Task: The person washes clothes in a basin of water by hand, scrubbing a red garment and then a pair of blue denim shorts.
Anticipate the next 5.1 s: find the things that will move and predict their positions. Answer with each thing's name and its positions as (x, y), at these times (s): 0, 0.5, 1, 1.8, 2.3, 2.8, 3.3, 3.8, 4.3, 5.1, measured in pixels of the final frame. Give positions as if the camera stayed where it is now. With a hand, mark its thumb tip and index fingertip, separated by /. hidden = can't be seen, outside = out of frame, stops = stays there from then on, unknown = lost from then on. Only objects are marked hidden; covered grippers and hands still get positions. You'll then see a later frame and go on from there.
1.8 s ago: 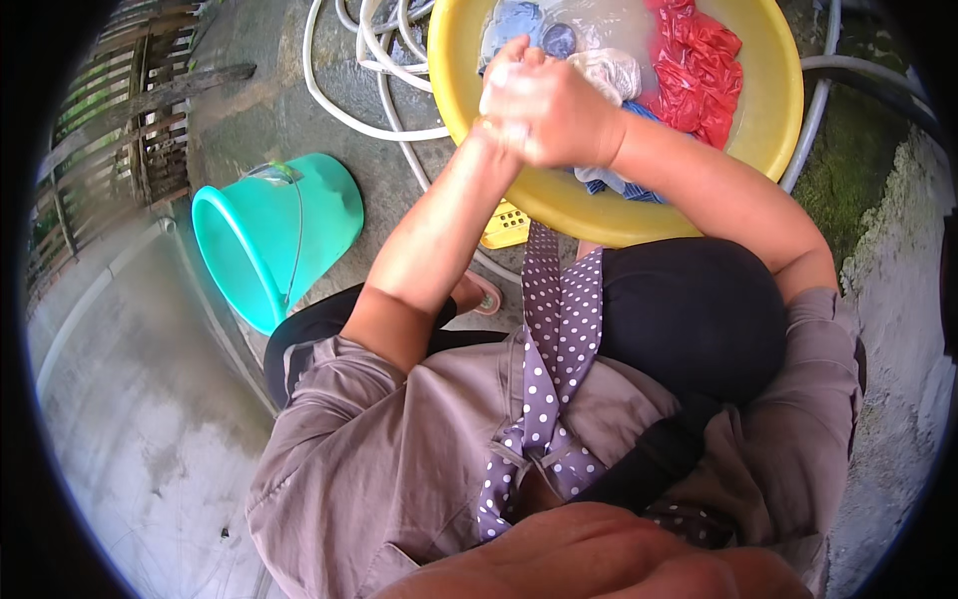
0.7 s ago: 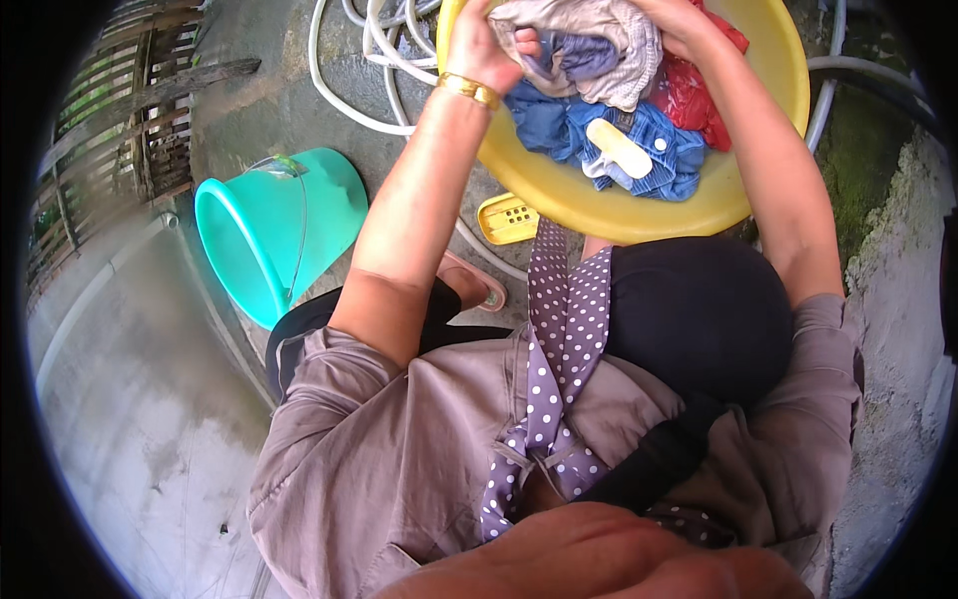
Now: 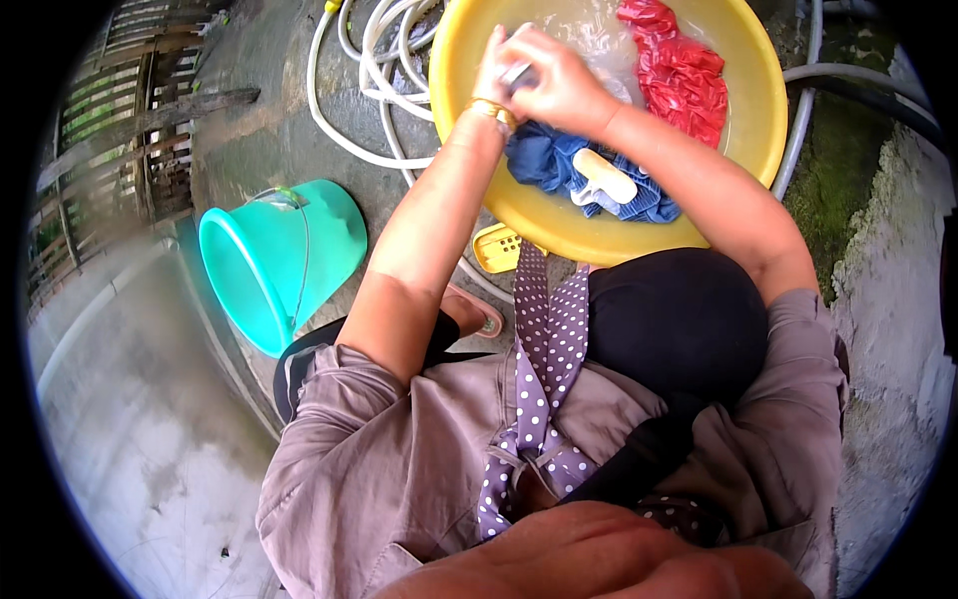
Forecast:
light grey garment with purple trim: (542, 78) (579, 74) (577, 76) (573, 74) (550, 78) (560, 77) (557, 81) (496, 90) (580, 72) (588, 40)
left hand: (508, 33)/(531, 33) (529, 28)/(536, 35) (533, 37)/(546, 41) (519, 33)/(517, 30) (509, 23)/(535, 21) (537, 40)/(567, 43) (542, 84)/(526, 53) (489, 53)/(521, 44) (545, 30)/(547, 43) (568, 48)/(562, 20)
right hand: (520, 89)/(501, 60) (611, 36)/(621, 33) (586, 77)/(590, 41) (620, 78)/(624, 33) (543, 72)/(537, 48) (571, 81)/(565, 46) (608, 98)/(581, 83) (504, 110)/(485, 92) (624, 78)/(629, 50) (605, 53)/(594, 66)

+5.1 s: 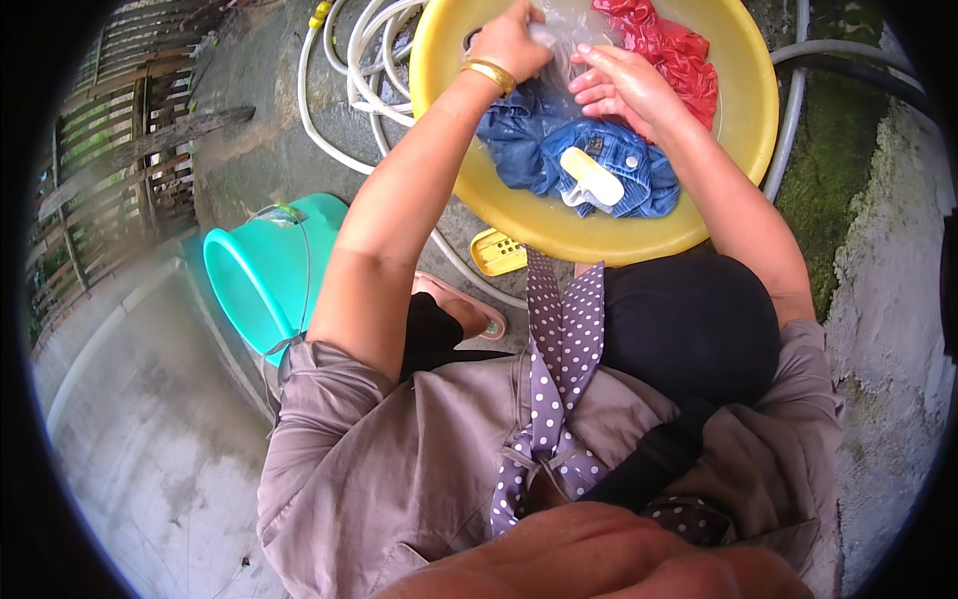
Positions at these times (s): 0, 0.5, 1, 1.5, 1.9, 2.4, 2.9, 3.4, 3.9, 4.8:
light grey garment with purple trim: (563, 37) (586, 49) (505, 72) (540, 74) (503, 71) (523, 70) (521, 87) (561, 104) (420, 99) hidden
red garment with buttons: (671, 57) (671, 57) (671, 57) (671, 57) (671, 57) (671, 57) (671, 57) (671, 57) (671, 57) (647, 93)
left hand: (543, 47)/(535, 19) (528, 37)/(543, 4) (525, 52)/(534, 47) (542, 86)/(494, 21) (487, 49)/(481, 34) (479, 37)/(503, 25) (546, 73)/(546, 86) (571, 119)/(549, 119) (403, 51)/(392, 57) (346, 113)/(342, 97)
right hand: (581, 49)/(572, 64) outside (513, 97)/(509, 73) (553, 19)/(528, 31) (547, 33)/(498, 46) (498, 83)/(502, 60) (488, 181)/(489, 179) (508, 190)/(507, 183) (496, 116)/(472, 102) (646, 69)/(640, 45)

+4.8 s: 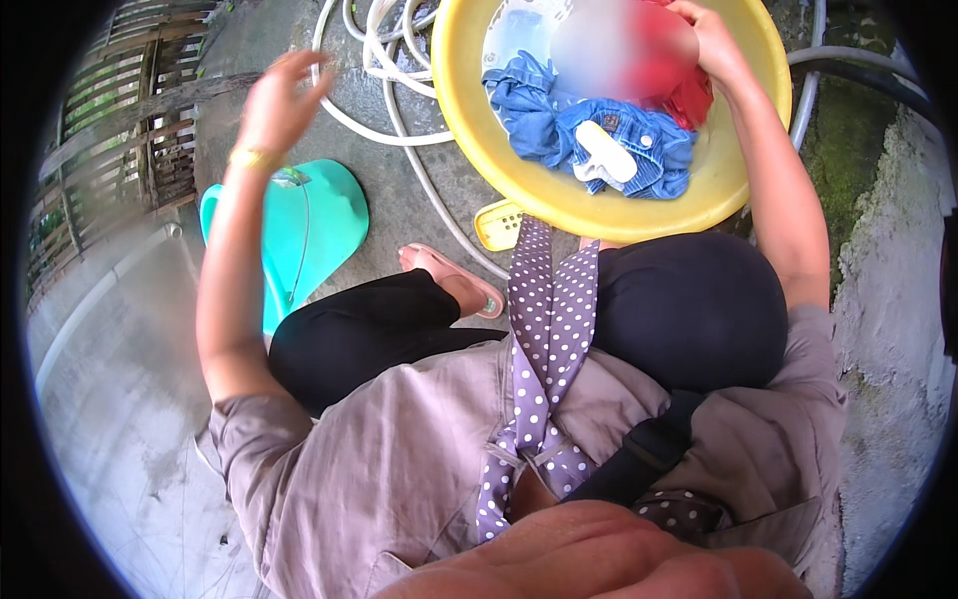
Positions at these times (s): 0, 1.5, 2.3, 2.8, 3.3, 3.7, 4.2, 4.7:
red garment with buttons: (668, 63) (593, 25) (642, 36) (606, 40) (593, 60) (594, 38) (582, 43) (587, 57)
left hand: (327, 73)/(324, 57) (503, 33)/(493, 1) outside outside (580, 23)/outside outside (506, 46)/(500, 39) outside
right hand: (666, 42)/(661, 16) outside outside (623, 109)/(610, 91) (608, 152)/(596, 152) (766, 39)/(750, 36) (619, 77)/(607, 50) (643, 107)/(654, 87)

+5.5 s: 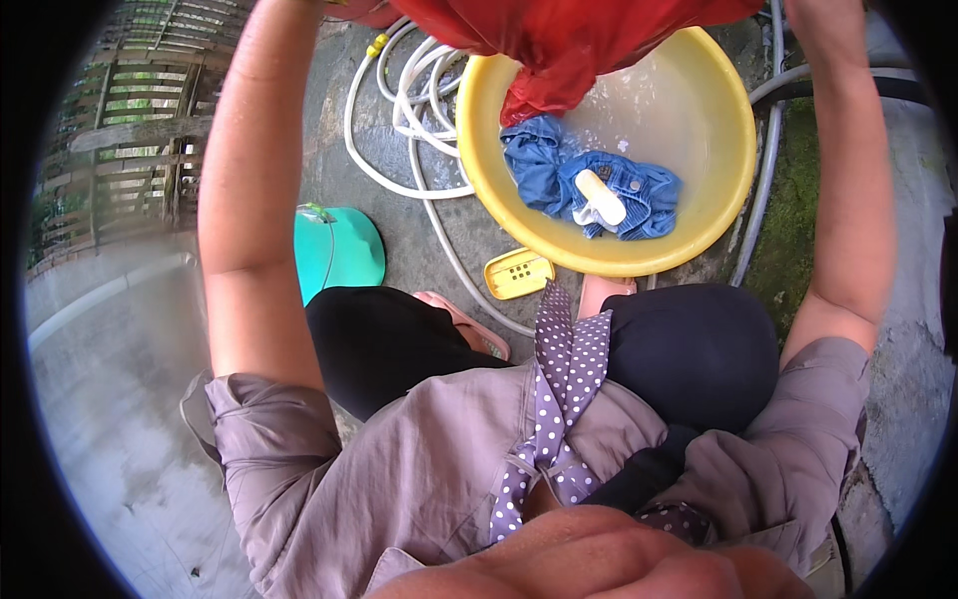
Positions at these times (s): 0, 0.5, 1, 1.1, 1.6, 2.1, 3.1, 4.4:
red garment with buttons: (561, 33) (621, 57) (688, 32) (653, 53) (562, 153) (495, 175) (488, 179) (554, 173)
pale soap bar: (600, 196) (600, 196) (600, 196) (600, 196) (600, 196) (586, 198) (558, 203) (499, 165)

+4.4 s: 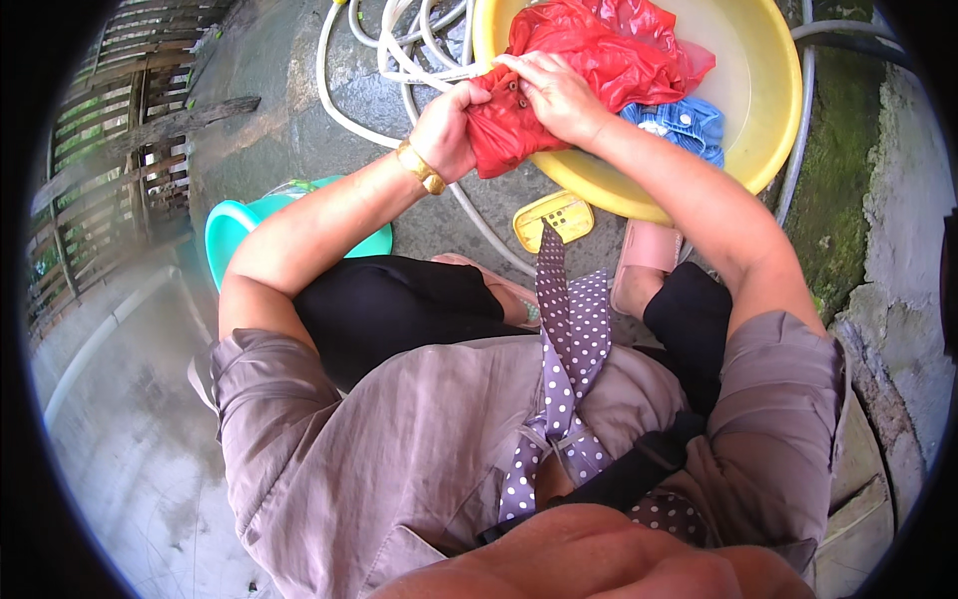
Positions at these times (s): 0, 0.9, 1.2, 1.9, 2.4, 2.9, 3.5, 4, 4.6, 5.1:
red garment with buttons: (584, 72) (599, 53) (606, 63) (582, 76) (618, 72) (566, 59) (565, 55) (711, 79) (560, 109) (551, 53)
pale soap bar: (506, 63) hidden hidden hidden (737, 66) (670, 35) (677, 64) hidden hidden (750, 60)
left hand: (485, 92)/(513, 77) (486, 25)/(542, 38) (480, 17)/(541, 35) (513, 41)/(549, 41) (548, 102)/(559, 100) (503, 16)/(525, 12) outside unknown
right hand: (525, 84)/(499, 58) (510, 104)/(490, 61) (507, 71)/(500, 35) (586, 59)/(572, 31) (555, 98)/(528, 70) (628, 25)/(618, 0) (633, 22)/(620, 11) (750, 7)/(730, 8) (568, 76)/(564, 56) (678, 54)/(669, 35)

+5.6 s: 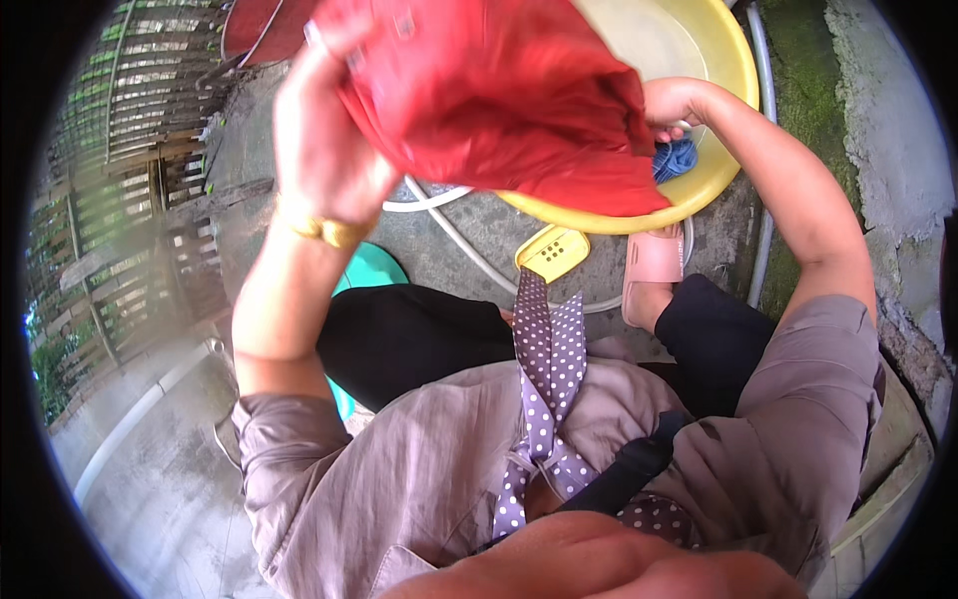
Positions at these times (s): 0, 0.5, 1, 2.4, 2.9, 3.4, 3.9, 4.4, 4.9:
red garment with buttons: (501, 97) (489, 172) (464, 162) (456, 182) (466, 176) (454, 192) (439, 172) (433, 175) (408, 184)
left hand: (344, 52)/(383, 11) (424, 178)/(438, 156) (398, 181)/(415, 154) (378, 204)/(391, 169) (384, 195)/(394, 160) (376, 199)/(384, 156) (355, 184)/(353, 155) (342, 184)/(339, 162) (306, 186)/(304, 177)
right hand: (627, 119)/(630, 130) (503, 162)/(475, 147) (558, 92)/(527, 62) (564, 162)/(555, 153) (600, 119)/(574, 114) (519, 186)/(501, 181) (531, 182)/(506, 169) (544, 188)/(515, 187) (520, 199)/(492, 198)

